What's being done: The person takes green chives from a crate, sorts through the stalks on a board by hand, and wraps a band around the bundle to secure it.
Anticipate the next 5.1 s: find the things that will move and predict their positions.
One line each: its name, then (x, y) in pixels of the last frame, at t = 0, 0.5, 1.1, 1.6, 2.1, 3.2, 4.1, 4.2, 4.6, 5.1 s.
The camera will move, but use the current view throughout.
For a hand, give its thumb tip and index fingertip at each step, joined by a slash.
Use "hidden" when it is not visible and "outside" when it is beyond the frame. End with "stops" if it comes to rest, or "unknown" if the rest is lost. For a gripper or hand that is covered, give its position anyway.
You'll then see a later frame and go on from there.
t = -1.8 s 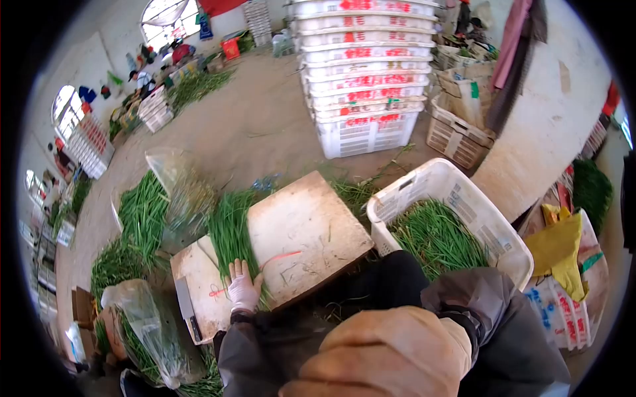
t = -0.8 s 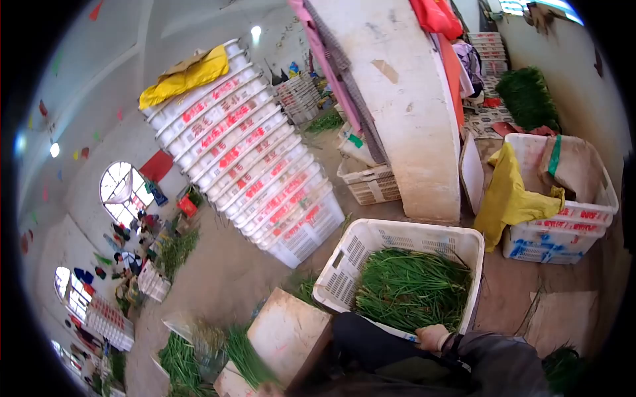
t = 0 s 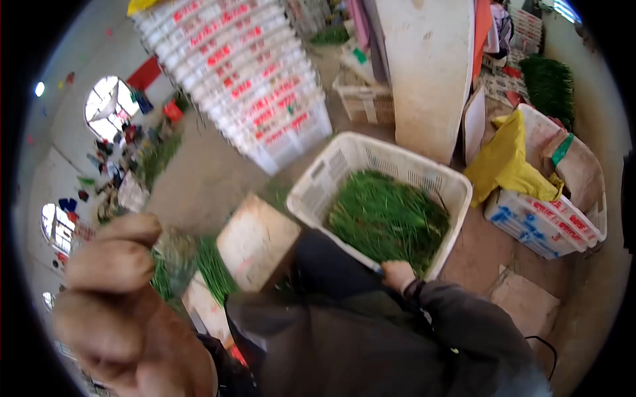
bunch of green chives: hidden hidden hidden (359, 239) (361, 238) (356, 237) (374, 192) (373, 194) (356, 208) (351, 230)
left hand: (168, 390)/(136, 331) (195, 380)/(172, 342) (241, 217)/(243, 222) (268, 229)/(270, 232) (275, 214)/(275, 214) (273, 213)/(273, 214) (281, 213)/(281, 214) (284, 212)/(283, 210) (330, 209)/(326, 195) (346, 225)/(343, 213)
right hand: (382, 277)/(385, 271) (380, 277)/(385, 270) (374, 268)/(386, 268) (384, 238)/(387, 237) (384, 243)/(390, 238) (366, 240)/(365, 233) (385, 217)/(378, 209) (385, 221)/(377, 210) (375, 239)/(369, 222) (375, 265)/(370, 239)

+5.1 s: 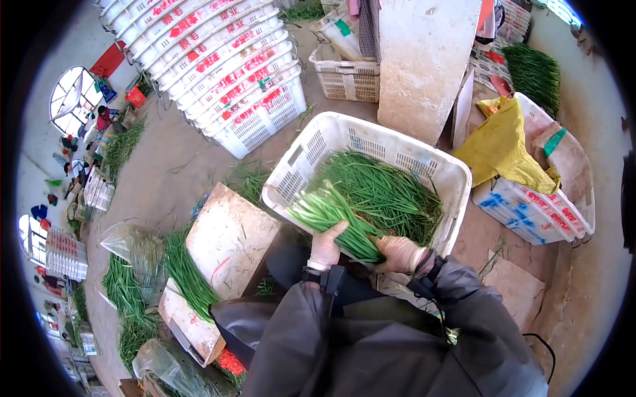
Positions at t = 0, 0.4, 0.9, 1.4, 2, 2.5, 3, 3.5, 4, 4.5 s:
bunch of green chives: (346, 226) (355, 225) (351, 236) (342, 187) (214, 262) (190, 173) (214, 262) (228, 259) stops
left hand: (344, 224)/(338, 208) (355, 234)/(347, 212) (365, 257)/(356, 229) (310, 265)/(311, 247) (276, 315)/(279, 304) (265, 310)/(267, 300) (217, 299)/(229, 283) (237, 289)/(248, 279) (257, 287)/(261, 281) (259, 291)/(259, 281)
right hand: (378, 267)/(369, 237) (353, 230)/(343, 172) (334, 250)/(314, 233) (309, 149)/(299, 131) (167, 219)/(166, 210) (157, 165)/(153, 153) (232, 296)/(222, 301) (256, 278)/(256, 259) (243, 289)/(243, 279) (250, 284)/(256, 273)

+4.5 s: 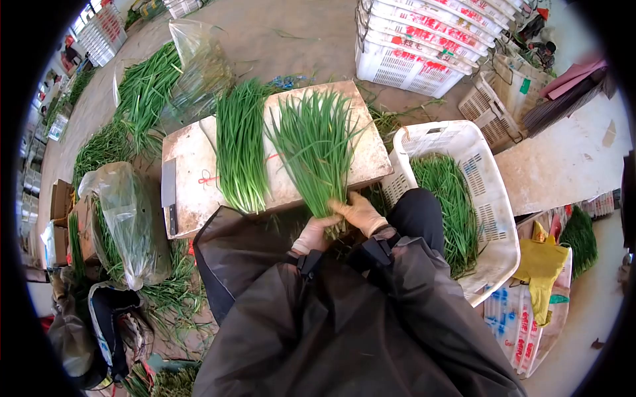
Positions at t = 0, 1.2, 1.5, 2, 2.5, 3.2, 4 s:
right hand: (332, 202)/(339, 195) (358, 165)/(356, 164) (337, 188)/(339, 181) (346, 161)/(344, 161) (364, 171)/(368, 169) (363, 153)/(362, 155) (368, 164)/(365, 164)

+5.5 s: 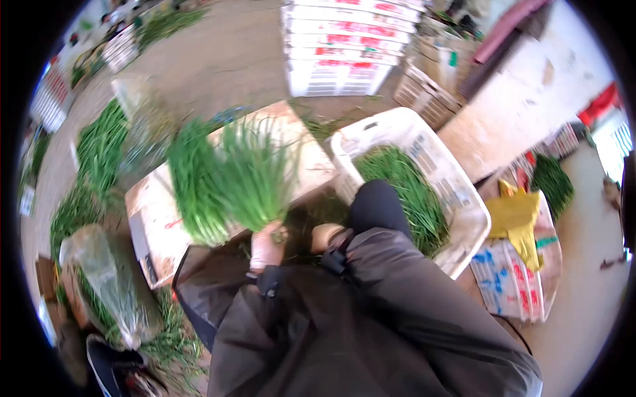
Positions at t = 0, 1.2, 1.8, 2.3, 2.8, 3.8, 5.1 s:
bunch of green chives: (253, 179) (267, 176) (260, 177) (258, 177) (260, 183) (254, 177) (255, 179)
yellowed chive stalk: hidden hidden (248, 164) (252, 167) (255, 175) (264, 168) (265, 182)
left hand: (277, 222)/(275, 219) (269, 224)/(274, 223) (274, 219)/(272, 210) (273, 218)/(271, 208) (264, 217)/(273, 210) (292, 224)/(281, 211) (274, 213)/(284, 210)
right hand: (316, 247)/(319, 242) (287, 208)/(282, 211) (281, 213)/(275, 217) (274, 229)/(270, 218) (290, 208)/(285, 215) (275, 197)/(277, 196) (270, 193)/(279, 190)

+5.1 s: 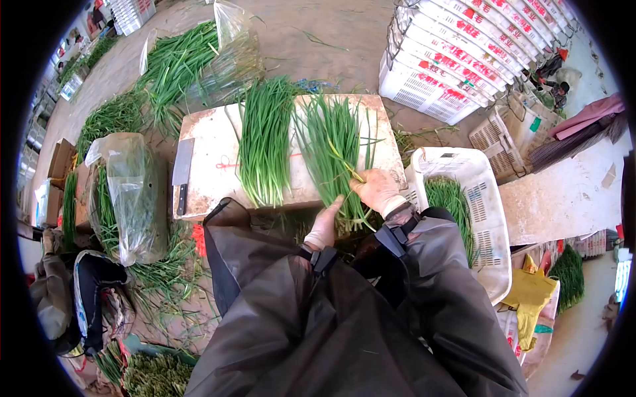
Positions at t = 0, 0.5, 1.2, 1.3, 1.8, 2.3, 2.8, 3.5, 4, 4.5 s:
bunch of green chives: (334, 159) (333, 161) (331, 159) (333, 159) (333, 163) (332, 163) (330, 159) (334, 152) (331, 152) (352, 158)
yellowed chive stalk: (348, 167) (404, 96) (376, 172) (385, 178) hidden hidden hidden hidden hidden hidden
left hand: (340, 199)/(348, 200) (340, 202)/(346, 205) (349, 211)/(351, 209) (348, 215)/(348, 213) (331, 205)/(341, 204) (318, 200)/(333, 200) (314, 195)/(327, 196) (338, 204)/(345, 203) (339, 205)/(333, 201) (351, 216)/(348, 209)
right hand: (350, 180)/(356, 180) (399, 114)/(388, 127) (371, 169)/(362, 177) (387, 153)/(376, 165) (351, 254)/(362, 255) (360, 207)/(351, 217) (341, 182)/(350, 179) (348, 206)/(352, 207) (345, 261)/(354, 261) (350, 201)/(346, 198)

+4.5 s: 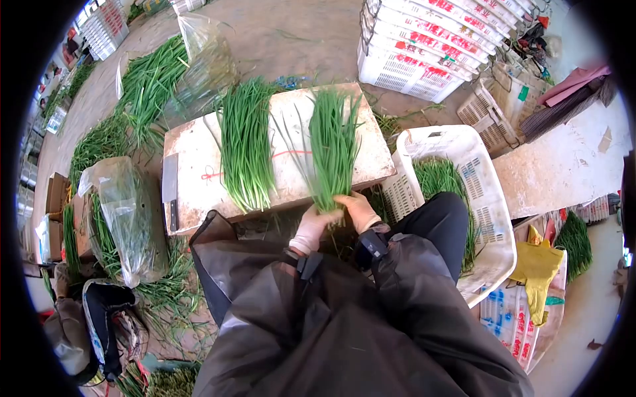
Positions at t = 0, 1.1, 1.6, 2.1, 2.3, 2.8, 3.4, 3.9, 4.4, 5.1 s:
bunch of green chives: (333, 151) (313, 154) (316, 155) (314, 151) (315, 150) (315, 151) (312, 152) (312, 152) (308, 155) (308, 149)
left hand: (338, 210)/(336, 203) (318, 202)/(329, 198) (311, 188)/(328, 189) (333, 200)/(336, 198) (333, 200)/(333, 198) (332, 202)/(331, 196) (320, 189)/(328, 189) (318, 194)/(325, 194) (314, 199)/(321, 196) (323, 199)/(327, 197)
right hand: (337, 194)/(333, 192) (335, 206)/(337, 193) (344, 193)/(347, 191) (339, 207)/(337, 203) (334, 212)/(334, 208) (344, 204)/(348, 207) (340, 179)/(341, 181) (366, 265)/(370, 260) (341, 201)/(345, 206) (355, 182)/(363, 181)

